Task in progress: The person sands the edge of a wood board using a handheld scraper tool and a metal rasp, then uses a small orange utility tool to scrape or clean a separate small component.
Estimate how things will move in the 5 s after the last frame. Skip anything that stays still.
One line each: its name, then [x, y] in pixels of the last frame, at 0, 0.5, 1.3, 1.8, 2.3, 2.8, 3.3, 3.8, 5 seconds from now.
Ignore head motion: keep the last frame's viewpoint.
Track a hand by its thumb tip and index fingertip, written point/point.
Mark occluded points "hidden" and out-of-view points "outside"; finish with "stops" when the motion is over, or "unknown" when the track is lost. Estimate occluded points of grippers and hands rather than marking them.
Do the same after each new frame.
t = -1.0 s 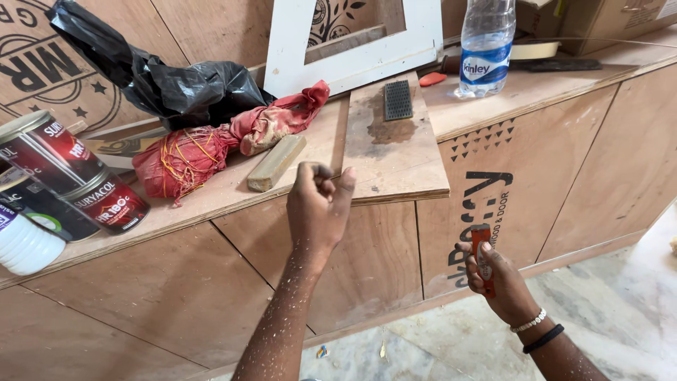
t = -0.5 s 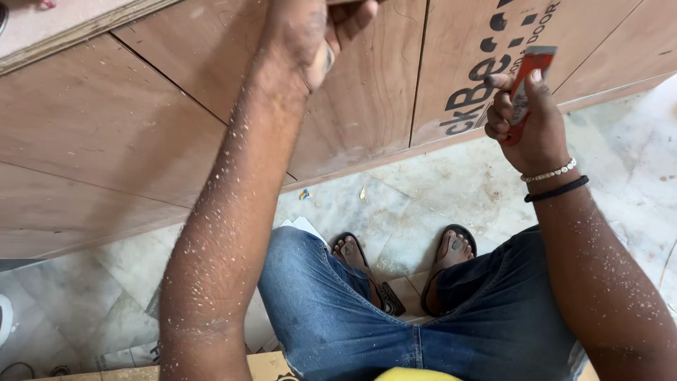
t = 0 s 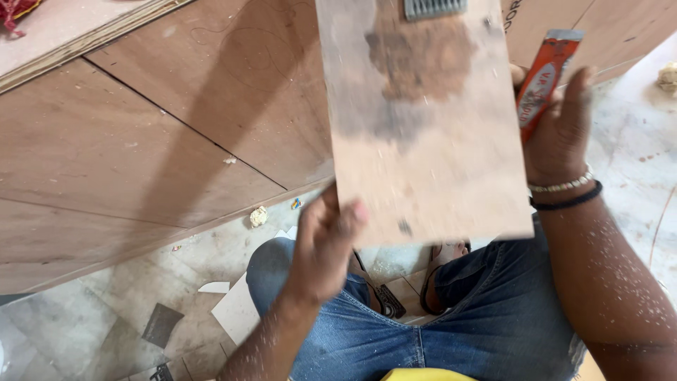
stained plywood board: [415, 74] [470, 133] [481, 167] [462, 182] [445, 187] stops
perforated metal sharpening plate: [435, 6] [500, 82] [502, 157] [479, 177] [465, 185] stops
orange scraper blade: [544, 83] [568, 163] [504, 191] [491, 208] [518, 220] [510, 222] [460, 197] [466, 192] [473, 188]
left hand: [362, 208]/[373, 204] [404, 236]/[417, 226] [433, 185]/[425, 183] [423, 202]/[411, 199] [416, 210]/[407, 205] [436, 205]/[431, 195] [449, 223]/[455, 195] [452, 220]/[456, 192] [460, 196]/[463, 170]
right hand: [599, 79]/[510, 80] [559, 168]/[532, 152] [486, 194]/[485, 194] [483, 208]/[482, 208] [512, 216]/[503, 225] [509, 227]/[510, 220] [458, 206]/[463, 190] [464, 202]/[463, 186] [468, 198]/[480, 181]

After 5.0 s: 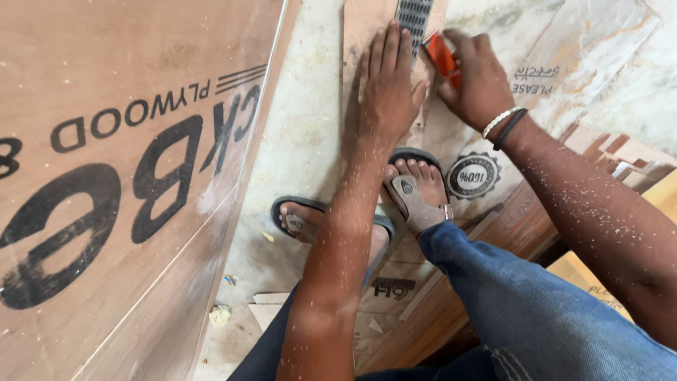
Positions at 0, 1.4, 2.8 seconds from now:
perforated metal sharpening plate: [413, 21] [449, 75] [438, 66]
orange scraper blade: [443, 58] [453, 93] [457, 102]
left hand: [429, 88]/[404, 36] [400, 82]/[446, 34] [421, 119]/[425, 27]
right hand: [445, 83]/[448, 35] [458, 106]/[438, 86] [469, 114]/[437, 99]

